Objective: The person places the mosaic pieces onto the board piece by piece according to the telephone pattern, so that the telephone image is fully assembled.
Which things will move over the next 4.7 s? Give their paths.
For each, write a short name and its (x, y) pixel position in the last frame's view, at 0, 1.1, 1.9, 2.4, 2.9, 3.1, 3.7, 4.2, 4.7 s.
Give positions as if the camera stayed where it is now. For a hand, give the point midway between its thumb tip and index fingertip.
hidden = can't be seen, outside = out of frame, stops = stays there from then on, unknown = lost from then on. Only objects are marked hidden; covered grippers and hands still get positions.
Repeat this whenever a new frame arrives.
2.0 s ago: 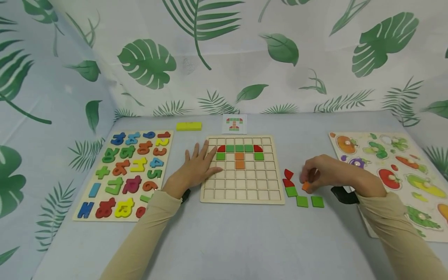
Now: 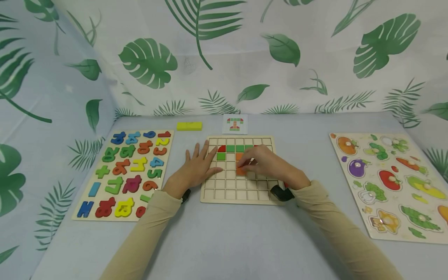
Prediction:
red quarter-circle tile: (289, 175) (289, 175) (289, 175) (289, 175) (289, 175) (288, 174) (289, 171) (292, 170) (290, 164)
right hand: (247, 170) (246, 174) (247, 175) (258, 166) (292, 169) (293, 173) (293, 174) (296, 174) (294, 168)

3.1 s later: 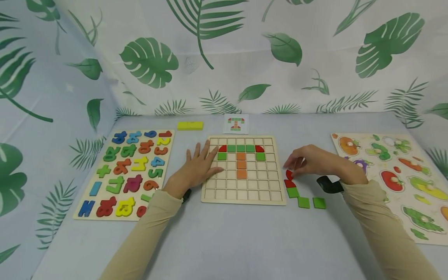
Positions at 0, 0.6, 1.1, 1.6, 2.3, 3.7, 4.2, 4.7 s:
red quarter-circle tile: (289, 174) (291, 171) (294, 170) (291, 164) (279, 162) (255, 167) (252, 174) (252, 175)
right hand: (295, 173) (295, 174) (297, 174) (295, 169) (283, 167) (259, 169) (256, 174) (255, 173)

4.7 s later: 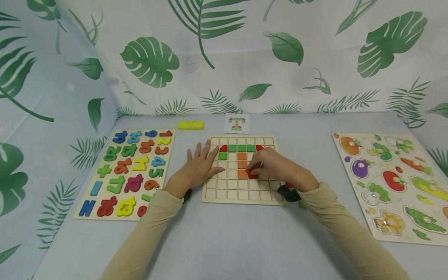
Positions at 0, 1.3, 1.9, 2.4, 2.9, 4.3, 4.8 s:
red quarter-circle tile: (290, 185) (290, 185) (289, 182) (291, 179) (292, 178) (233, 170) (232, 176)
right hand: (256, 173) (276, 174) (291, 182) (295, 182) (296, 183) (242, 169) (239, 174)

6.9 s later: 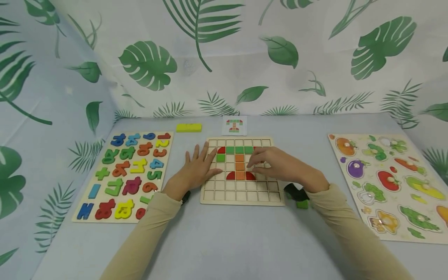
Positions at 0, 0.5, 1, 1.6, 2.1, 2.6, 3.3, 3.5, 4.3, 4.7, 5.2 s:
green square tile: (291, 193) (291, 193) (291, 193) (291, 192) (285, 184) (259, 168) (234, 179) (232, 182) (230, 185) stops
right hand: (258, 172) (293, 187) (296, 194) (297, 195) (290, 186) (265, 169) (241, 177) (238, 181) stops

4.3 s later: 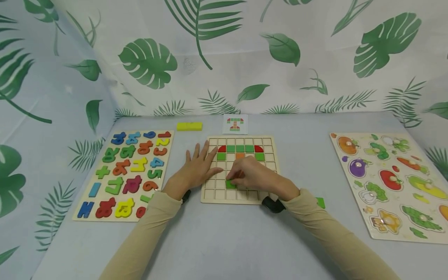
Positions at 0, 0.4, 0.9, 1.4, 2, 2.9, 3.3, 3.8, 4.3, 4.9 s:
green square tile: (303, 202) (303, 202) (303, 202) (303, 202) (303, 202) (301, 201) (301, 199) (279, 180) (247, 177) (241, 182)
right hand: (237, 182) (236, 182) (238, 183) (250, 180) (294, 190) (306, 204) (305, 200) (284, 182) (255, 176) (248, 181)

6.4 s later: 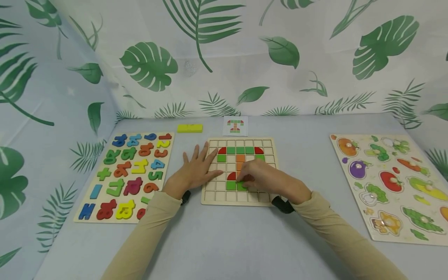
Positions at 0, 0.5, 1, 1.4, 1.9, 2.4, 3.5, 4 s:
green square tile: (318, 205) (318, 205) (318, 205) (318, 205) (318, 205) (317, 203) (268, 180) (255, 180)
right hand: (248, 186) (247, 186) (250, 186) (275, 176) (310, 194) (320, 205) (275, 182) (261, 179)

